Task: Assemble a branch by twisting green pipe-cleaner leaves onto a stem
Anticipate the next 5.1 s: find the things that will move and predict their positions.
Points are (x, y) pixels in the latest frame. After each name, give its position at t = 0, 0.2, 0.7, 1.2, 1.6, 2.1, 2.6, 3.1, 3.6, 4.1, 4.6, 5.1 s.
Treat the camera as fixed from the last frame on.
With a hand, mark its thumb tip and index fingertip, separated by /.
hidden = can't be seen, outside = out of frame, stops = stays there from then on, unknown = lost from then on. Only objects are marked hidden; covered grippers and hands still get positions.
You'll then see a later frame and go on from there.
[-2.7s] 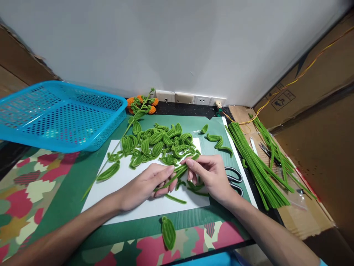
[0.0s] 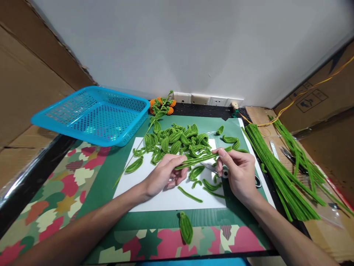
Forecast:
green pipe-cleaner leaf strands: (195, 161) (195, 162) (196, 160) (196, 158) (199, 157) (200, 158) (203, 155) (204, 158) (199, 160) (198, 160) (193, 156) (190, 155)
left hand: (188, 157)/(182, 177) (189, 157)/(183, 175) (183, 160)/(173, 170) (182, 159)/(171, 167) (183, 160)/(172, 166) (184, 158)/(173, 168) (187, 157)/(183, 169) (192, 160)/(191, 164) (191, 159)/(188, 164) (194, 162)/(192, 165) (189, 154)/(186, 159) (187, 153)/(183, 158)
right hand: (219, 152)/(217, 169) (216, 155)/(215, 172) (218, 154)/(217, 171) (219, 153)/(219, 171) (221, 152)/(220, 169) (221, 150)/(220, 166) (220, 149)/(221, 165) (216, 153)/(218, 163) (209, 158)/(210, 166) (209, 158)/(211, 164) (208, 157)/(207, 159) (208, 157)/(206, 159)

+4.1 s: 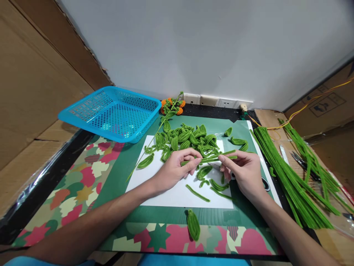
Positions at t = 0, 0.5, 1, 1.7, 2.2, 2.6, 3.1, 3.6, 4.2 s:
green pipe-cleaner leaf strands: (207, 159) (202, 154) (200, 154) (200, 152) (200, 157) (200, 157) (197, 156) stops
left hand: (203, 160)/(201, 163) (199, 152)/(194, 157) (197, 151)/(192, 156) (197, 150)/(192, 157) (201, 156)/(198, 158) (199, 155)/(199, 157) (199, 155)/(199, 156) (200, 156)/(199, 157) (200, 158)/(200, 162)
right hand: (219, 157)/(219, 163) (217, 156)/(216, 159) (217, 156)/(214, 158) (224, 158)/(219, 159) (221, 162)/(216, 162) (224, 161)/(218, 163) (221, 164)/(216, 167) (222, 167)/(217, 172) (223, 167)/(213, 166)

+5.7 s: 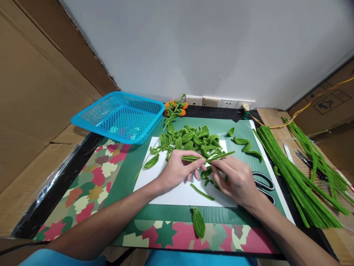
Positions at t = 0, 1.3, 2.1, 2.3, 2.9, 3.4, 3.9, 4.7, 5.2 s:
left hand: (207, 161)/(206, 164) (208, 165)/(205, 170) (210, 167)/(207, 171) (209, 166)/(208, 170) (208, 160)/(203, 164) (209, 164)/(207, 166) (208, 161)/(205, 165) (210, 166)/(206, 168) (211, 162)/(207, 164)
right hand: (214, 168)/(210, 169) (215, 170)/(211, 172) (212, 171)/(212, 172) (211, 170)/(211, 171) (212, 164)/(209, 161) (210, 167)/(208, 163) (213, 166)/(211, 164) (209, 167)/(211, 165) (211, 163)/(211, 161)

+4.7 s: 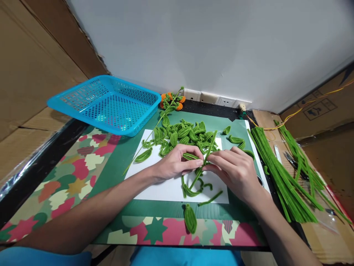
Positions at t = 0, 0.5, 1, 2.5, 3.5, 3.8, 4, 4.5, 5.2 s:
green pipe-cleaner leaf strands: (199, 159) (198, 157) (194, 154) (198, 161) (226, 155) (217, 149) (213, 153) (219, 155) (209, 153)
left hand: (206, 163)/(201, 165) (207, 159)/(202, 161) (201, 155)/(197, 157) (205, 162)/(203, 171) (216, 160)/(230, 163) (218, 148)/(219, 152) (219, 153)/(218, 160) (217, 154)/(221, 160) (210, 153)/(211, 154)
right hand: (205, 164)/(207, 162) (206, 160)/(207, 158) (205, 167)/(201, 162) (209, 166)/(205, 162) (229, 152)/(224, 164) (234, 153)/(227, 148) (226, 161)/(221, 157) (223, 152)/(216, 158) (214, 152)/(215, 164)

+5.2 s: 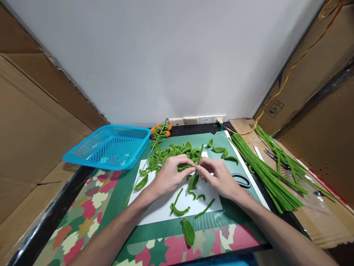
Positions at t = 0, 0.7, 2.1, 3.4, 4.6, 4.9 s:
green pipe-cleaner leaf strands: (193, 168) (193, 166) (189, 175) (195, 173) (191, 169) (190, 169)
left hand: (195, 167)/(197, 169) (191, 170)/(188, 172) (190, 170)/(193, 165) (198, 177)/(199, 170) (197, 174)/(198, 177) (193, 170)/(190, 172)
right hand: (194, 167)/(200, 176) (199, 158)/(198, 165) (187, 178)/(192, 186) (198, 165)/(203, 179) (196, 167)/(196, 164) (197, 165)/(199, 156)

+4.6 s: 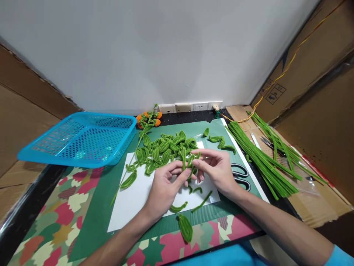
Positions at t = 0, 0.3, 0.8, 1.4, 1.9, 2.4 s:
green pipe-cleaner leaf strands: (185, 164) (184, 164) (187, 167) (182, 170) (183, 170) (181, 172)
left hand: (193, 170)/(193, 172) (187, 165)/(184, 167) (190, 170)/(189, 169) (183, 164)/(182, 168) (186, 166)/(183, 170) (189, 167)/(184, 173)
right hand: (192, 162)/(191, 158) (193, 160)/(194, 149) (191, 162)/(192, 155) (185, 168)/(186, 166) (187, 166)/(188, 160) (185, 172)/(188, 169)

